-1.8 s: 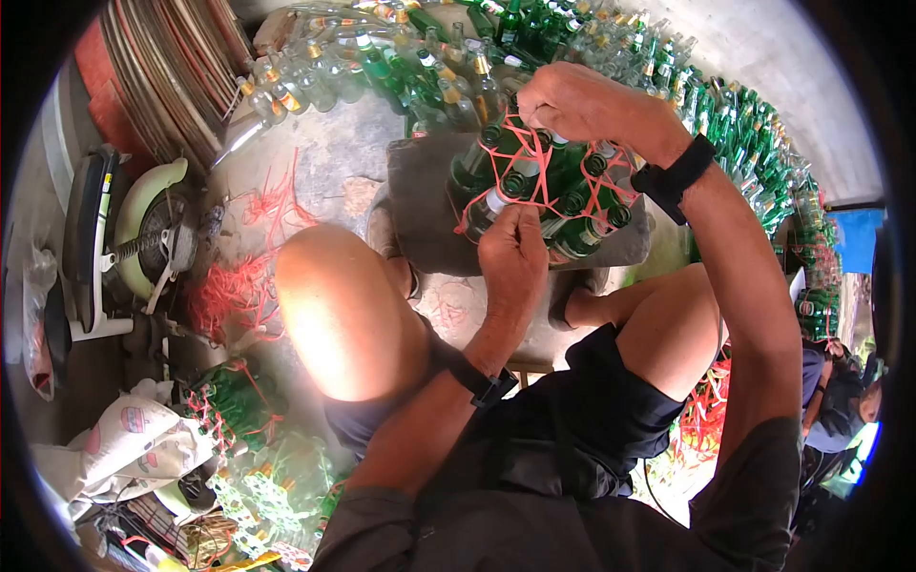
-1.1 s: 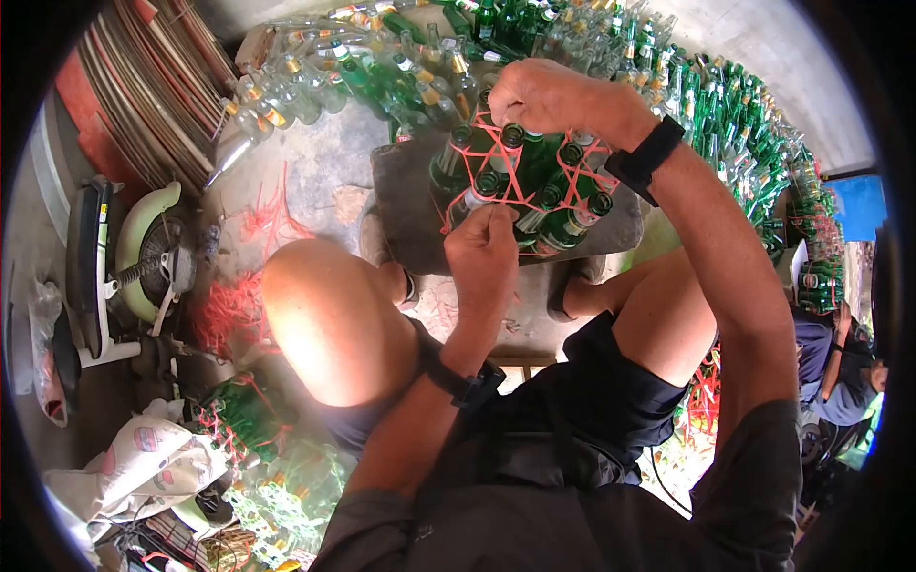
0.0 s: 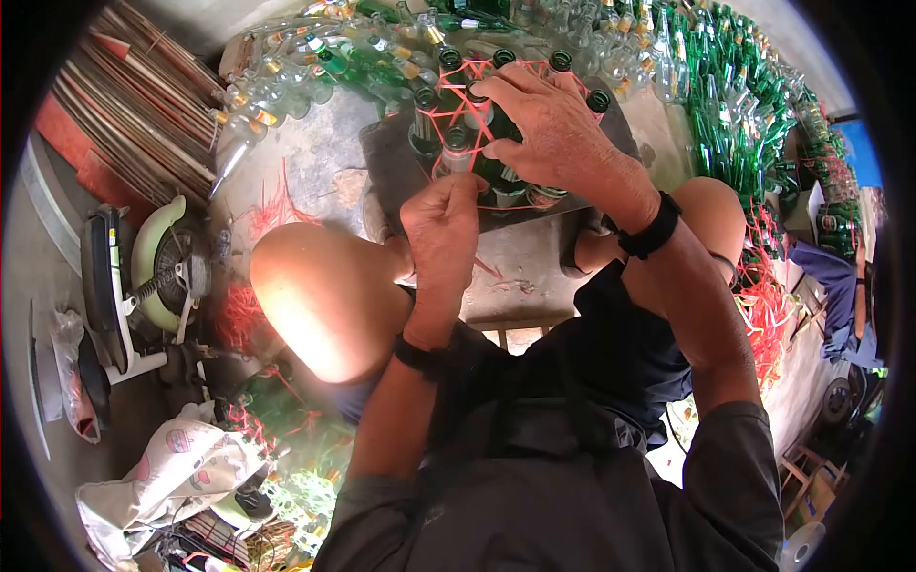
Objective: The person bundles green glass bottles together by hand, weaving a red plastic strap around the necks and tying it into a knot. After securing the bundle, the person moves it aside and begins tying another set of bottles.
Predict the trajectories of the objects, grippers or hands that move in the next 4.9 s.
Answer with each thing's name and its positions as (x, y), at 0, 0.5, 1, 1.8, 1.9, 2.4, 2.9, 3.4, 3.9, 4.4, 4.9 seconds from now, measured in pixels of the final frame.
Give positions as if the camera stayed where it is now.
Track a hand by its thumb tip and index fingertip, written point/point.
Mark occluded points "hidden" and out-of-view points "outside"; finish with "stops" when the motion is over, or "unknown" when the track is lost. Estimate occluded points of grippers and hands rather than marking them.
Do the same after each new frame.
red plastic strap: (472, 122) (474, 117) (489, 129) (500, 117) (501, 114) (529, 113) (501, 124) (495, 120) stops
left hand: (469, 180)/(482, 188) (469, 183)/(485, 189) (458, 201)/(473, 212) (470, 219)/(469, 216) (470, 195)/(471, 180) (480, 147)/(501, 136) (480, 147)/(485, 137) (481, 141)/(479, 132) (478, 136)/(477, 131) (476, 136)/(473, 127) (471, 138)/(471, 126)
right hand: (502, 139)/(484, 91) (511, 149)/(507, 112) (466, 180)/(479, 192) (474, 178)/(476, 188) (475, 179)/(477, 188) (493, 169)/(493, 178) (491, 157)/(486, 172) (511, 120)/(504, 136) (497, 95)/(486, 96) (511, 97)/(505, 97) (503, 110)/(507, 104)

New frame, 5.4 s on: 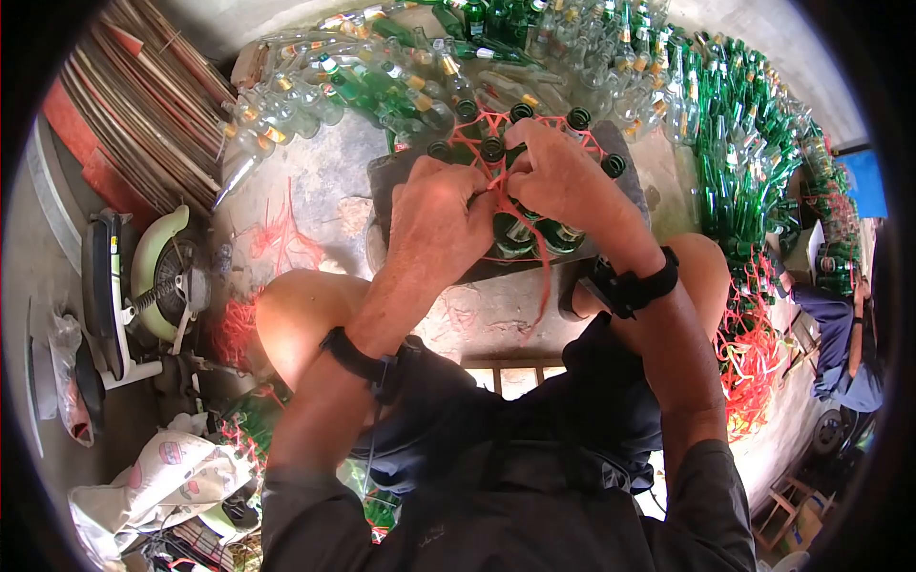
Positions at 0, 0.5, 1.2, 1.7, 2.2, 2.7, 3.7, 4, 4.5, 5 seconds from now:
right hand: (521, 178)/(514, 146) (509, 176)/(506, 141) (522, 173)/(511, 144) (518, 181)/(519, 183) (514, 182)/(512, 184) (509, 181)/(510, 186) (510, 193)/(514, 192) (509, 196)/(514, 189) (508, 196)/(514, 187) (506, 191)/(504, 187)

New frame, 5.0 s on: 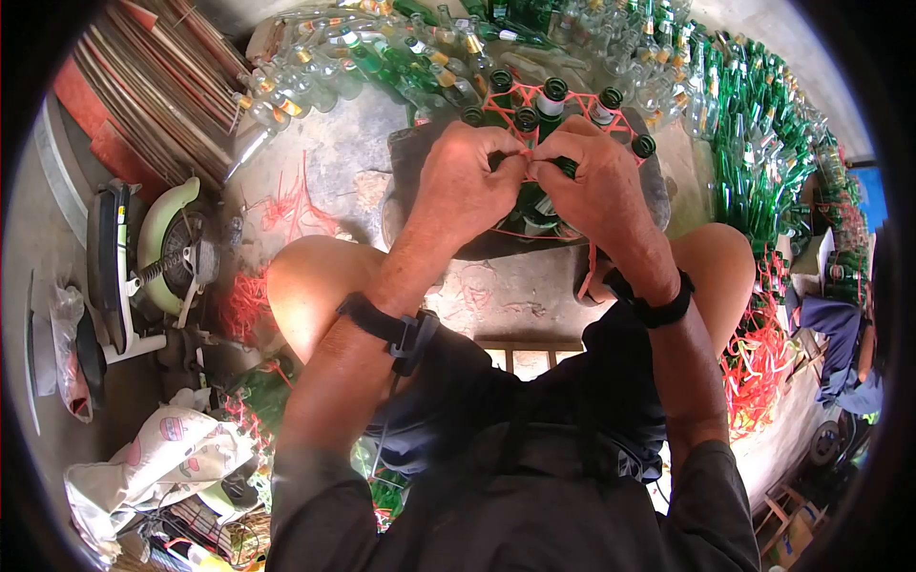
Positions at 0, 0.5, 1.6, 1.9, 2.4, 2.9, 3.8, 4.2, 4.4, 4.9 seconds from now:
red plastic strap: (530, 156) (533, 159) (534, 177) (538, 179) (543, 179) (573, 188) (518, 179) stops
left hand: (510, 156)/(517, 160) (509, 157)/(514, 157) (516, 179)/(521, 173) (514, 181)/(522, 174) (510, 181)/(520, 172) (496, 183)/(513, 169) (484, 174)/(495, 161) stops
right hand: (540, 162)/(538, 157) (544, 183)/(551, 184) (542, 239)/(540, 234) (541, 239)/(536, 235) (524, 260)/(530, 240) (564, 327)/(592, 290) (731, 510)/(755, 492) unknown

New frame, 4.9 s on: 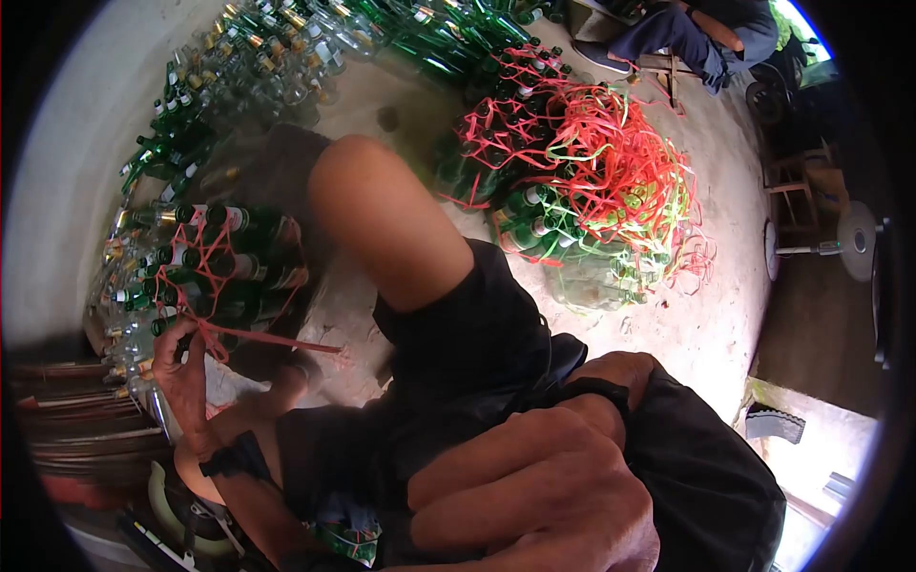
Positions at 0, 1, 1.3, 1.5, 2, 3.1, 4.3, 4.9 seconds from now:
red plastic strap: (208, 322) (207, 321) (199, 322) (206, 321) (206, 318) (204, 318) (216, 305) (223, 296)
left hand: (199, 337)/(192, 325) (198, 339)/(191, 326) (198, 339)/(191, 327) (196, 337)/(190, 325) (181, 332)/(178, 321) (146, 352)/(142, 340) (157, 355)/(150, 344) (152, 356)/(150, 346)
right hand: outside (340, 462)/(300, 446) (364, 378)/(328, 363) (367, 358)/(336, 344) (318, 290)/(293, 288) (187, 276)/(153, 291) (186, 316)/(163, 259) (195, 309)/(170, 253)

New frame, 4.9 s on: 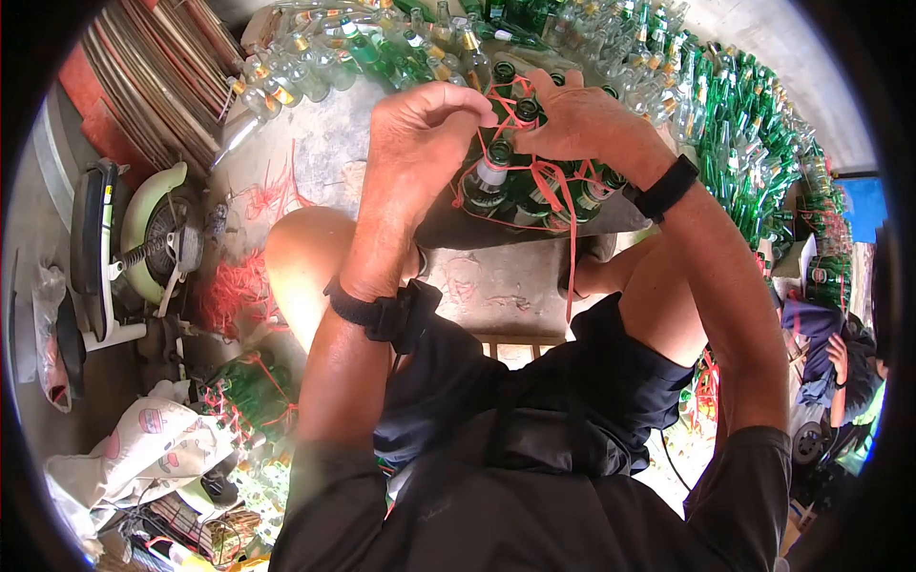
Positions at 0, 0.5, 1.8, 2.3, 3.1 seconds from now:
bundle of green glass bottles: (538, 157) (540, 159) (683, 172) (728, 183) (682, 197)
red plastic strap: (547, 172) (547, 172) (718, 189) (746, 202) (703, 205)
left hand: (470, 115)/(489, 109) (474, 119)/(495, 107) (529, 135)/(546, 129) (547, 144)/(559, 138) (559, 156)/(569, 156)
right hand: (518, 144)/(539, 83) (529, 139)/(535, 84) (714, 169)/(708, 125) (749, 173)/(751, 142) (711, 201)/(707, 165)

